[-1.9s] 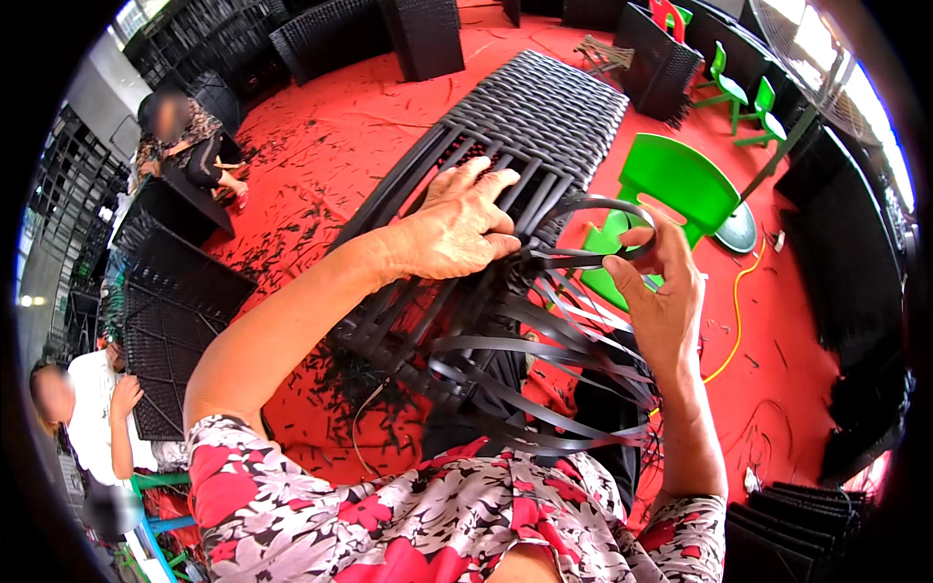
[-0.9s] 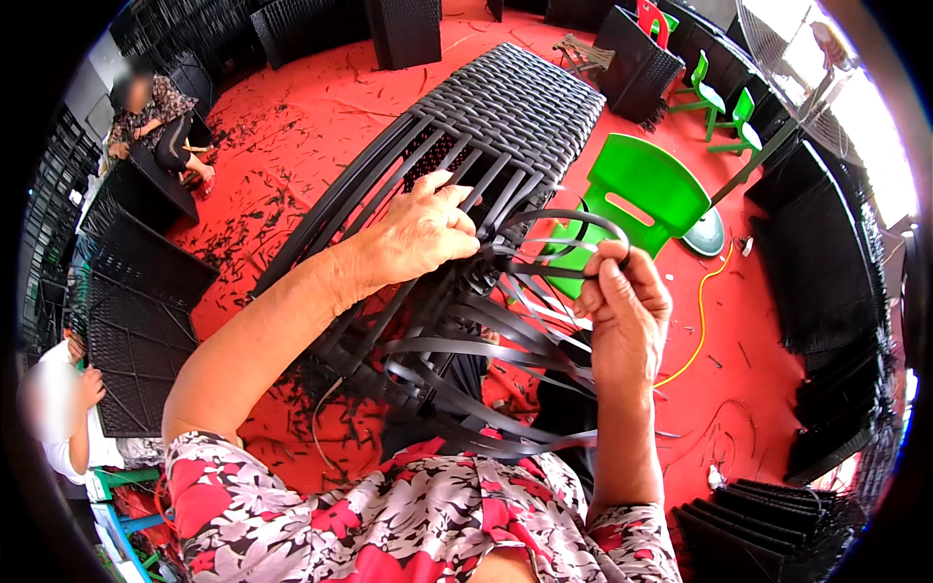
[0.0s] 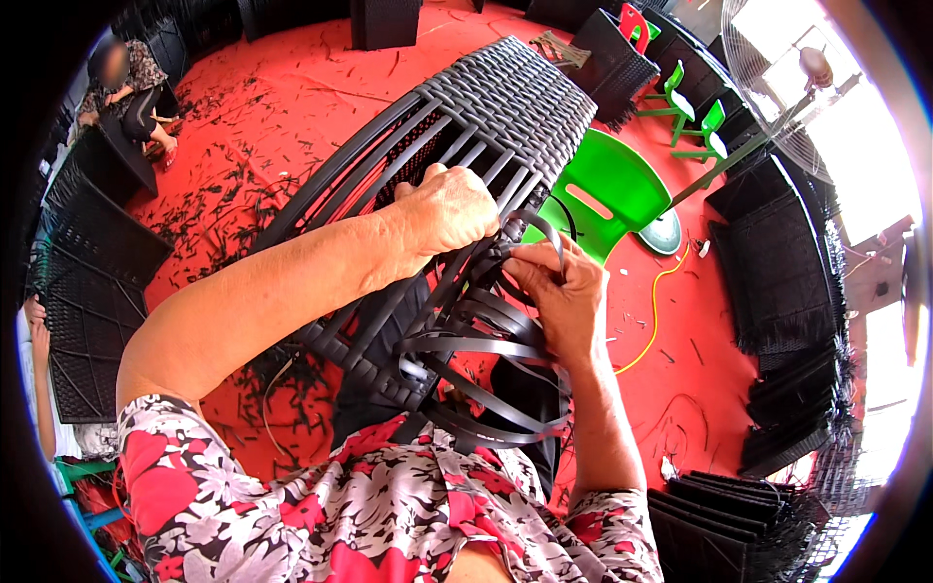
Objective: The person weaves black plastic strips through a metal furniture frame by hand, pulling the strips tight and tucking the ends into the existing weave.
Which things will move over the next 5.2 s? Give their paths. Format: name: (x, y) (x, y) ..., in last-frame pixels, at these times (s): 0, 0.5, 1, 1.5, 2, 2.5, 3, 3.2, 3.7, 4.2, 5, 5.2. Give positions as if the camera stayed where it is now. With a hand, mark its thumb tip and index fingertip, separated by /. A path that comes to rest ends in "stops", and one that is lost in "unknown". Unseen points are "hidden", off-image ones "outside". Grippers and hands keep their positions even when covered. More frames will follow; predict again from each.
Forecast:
black plastic weaving strips: (532, 240) (506, 250) (565, 252) (547, 242) (532, 244) (514, 245) (486, 196) (517, 222) (495, 244) (490, 273) (540, 264) (559, 294)
left hand: (488, 230)/(485, 227) (484, 238)/(485, 234) (471, 258)/(454, 236) (480, 251)/(457, 231) (460, 242)/(438, 233) (468, 247)/(441, 235) (487, 231)/(477, 230) (502, 261)/(471, 236) (472, 232)/(454, 223) (470, 238)/(456, 224) (457, 232)/(435, 229) (455, 245)/(433, 236)
right hand: (509, 267)/(516, 255) (492, 245)/(511, 243) (604, 255)/(631, 209) (516, 280)/(524, 254) (604, 262)/(624, 223) (504, 309)/(528, 225) (493, 238)/(502, 224) (503, 225)/(520, 223) (533, 202)/(519, 220) (471, 247)/(472, 223) (590, 305)/(595, 306) (637, 343)/(637, 343)

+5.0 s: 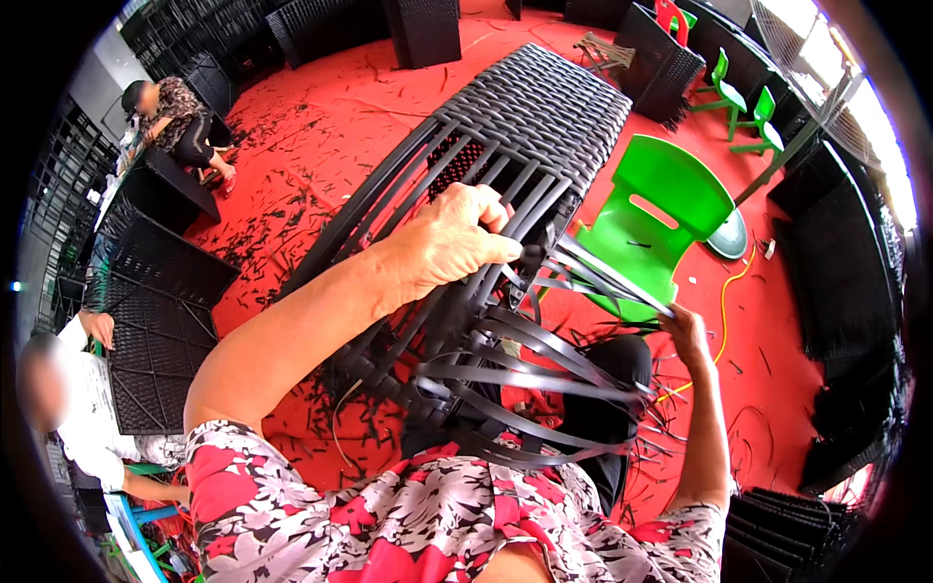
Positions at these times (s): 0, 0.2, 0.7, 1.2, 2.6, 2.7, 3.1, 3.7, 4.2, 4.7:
black plastic weaving strips: (605, 280) (625, 310) (575, 296) (539, 280) (524, 250) (525, 248) (536, 273) (525, 280) (550, 292) (563, 292)
left hand: (512, 257)/(490, 255) (512, 270)/(488, 263) (505, 264)/(485, 260) (528, 285)/(505, 261) (511, 256)/(488, 250) (502, 253)/(474, 248) (500, 258)/(501, 250) (493, 252)/(484, 255) stops
right hand: (655, 320)/(661, 321) (703, 359)/(702, 359) (641, 304)/(641, 274) (541, 282)/(538, 255) (538, 239)/(536, 232) (548, 235)/(542, 236) (519, 259)/(515, 256) (507, 258)/(496, 260) (552, 290)/(541, 301) (571, 290)/(572, 296)

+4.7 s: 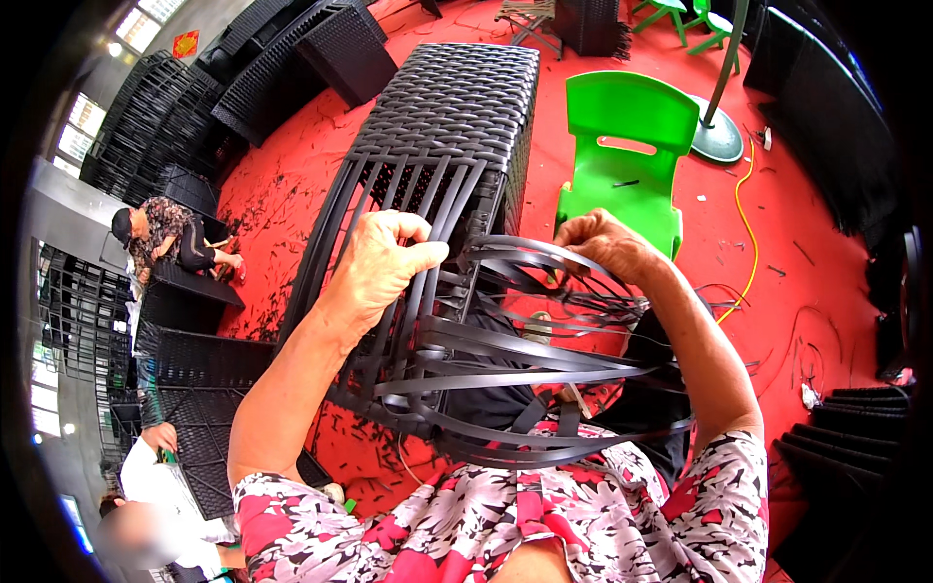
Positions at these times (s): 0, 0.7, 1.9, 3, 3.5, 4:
black plastic weaving strips: (536, 262) (510, 271) (543, 260) (536, 262) (596, 253) (557, 283)
left hand: (446, 254)/(431, 262) (441, 258)/(443, 258) (457, 259)/(431, 271) (452, 255)/(428, 267) (429, 263)/(424, 266) (433, 265)/(426, 264)
right hand: (552, 256)/(556, 261) (507, 227)/(477, 237) (489, 254)/(483, 228) (514, 268)/(498, 242) (799, 263)/(798, 262) (783, 298)/(784, 264)

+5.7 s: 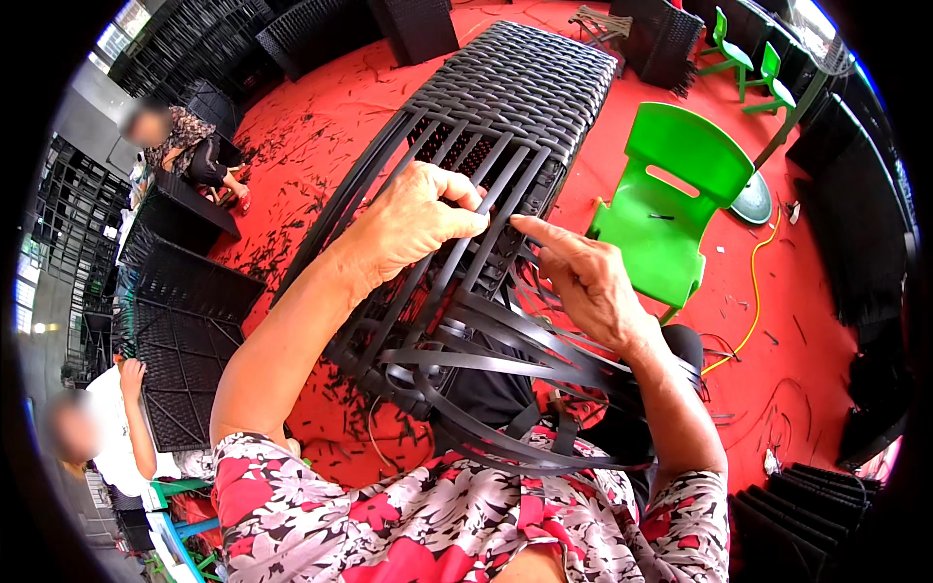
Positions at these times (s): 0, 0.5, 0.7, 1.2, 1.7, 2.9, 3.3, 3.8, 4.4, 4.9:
black plastic weaving strips: (547, 299) (529, 274) (543, 262) (522, 264) (517, 275) (486, 236) (505, 239) (516, 242) (554, 236) (508, 282)
left hand: (483, 223)/(471, 229) (467, 232)/(472, 211) (481, 221)/(470, 227) (455, 229)/(433, 230) (476, 254)/(451, 238) (455, 235)/(477, 213) (485, 244)/(495, 236) (503, 235)/(507, 232) (529, 251)/(530, 239) (476, 257)/(491, 238)
right hand: (549, 264)/(523, 223) (508, 287)/(473, 266) (560, 250)/(545, 235) (519, 277)/(511, 255) (513, 296)/(505, 280) (488, 251)/(500, 228) (518, 253)/(515, 229) (532, 244)/(535, 232) (563, 239)/(571, 234) (533, 322)/(533, 289)

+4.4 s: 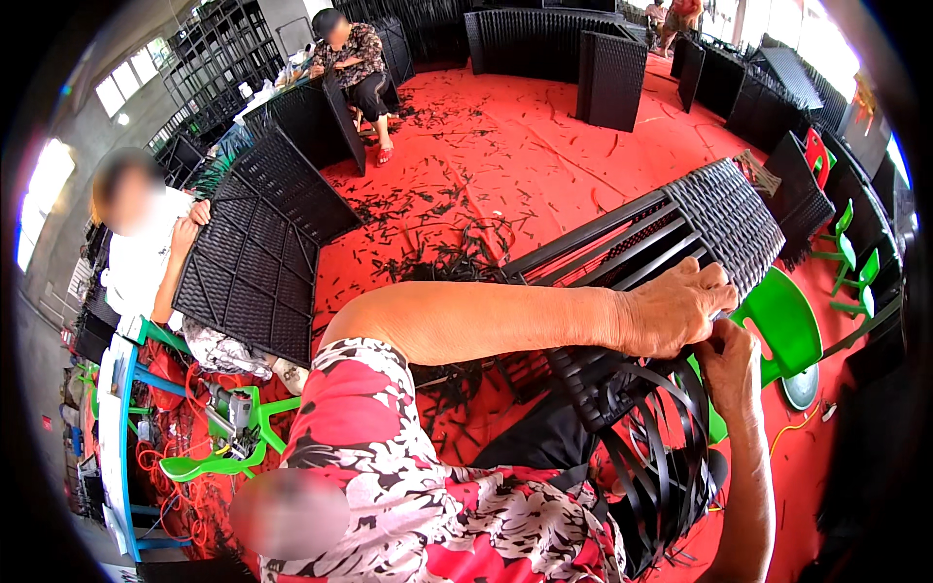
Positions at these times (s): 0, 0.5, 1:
black plastic weaving strips: (703, 338) (663, 353) (683, 345)
left hand: (687, 339)/(690, 332) (653, 323)/(671, 317) (654, 338)/(669, 338)
right hand: (701, 343)/(706, 342) (657, 391)/(671, 367) (680, 380)/(695, 352)

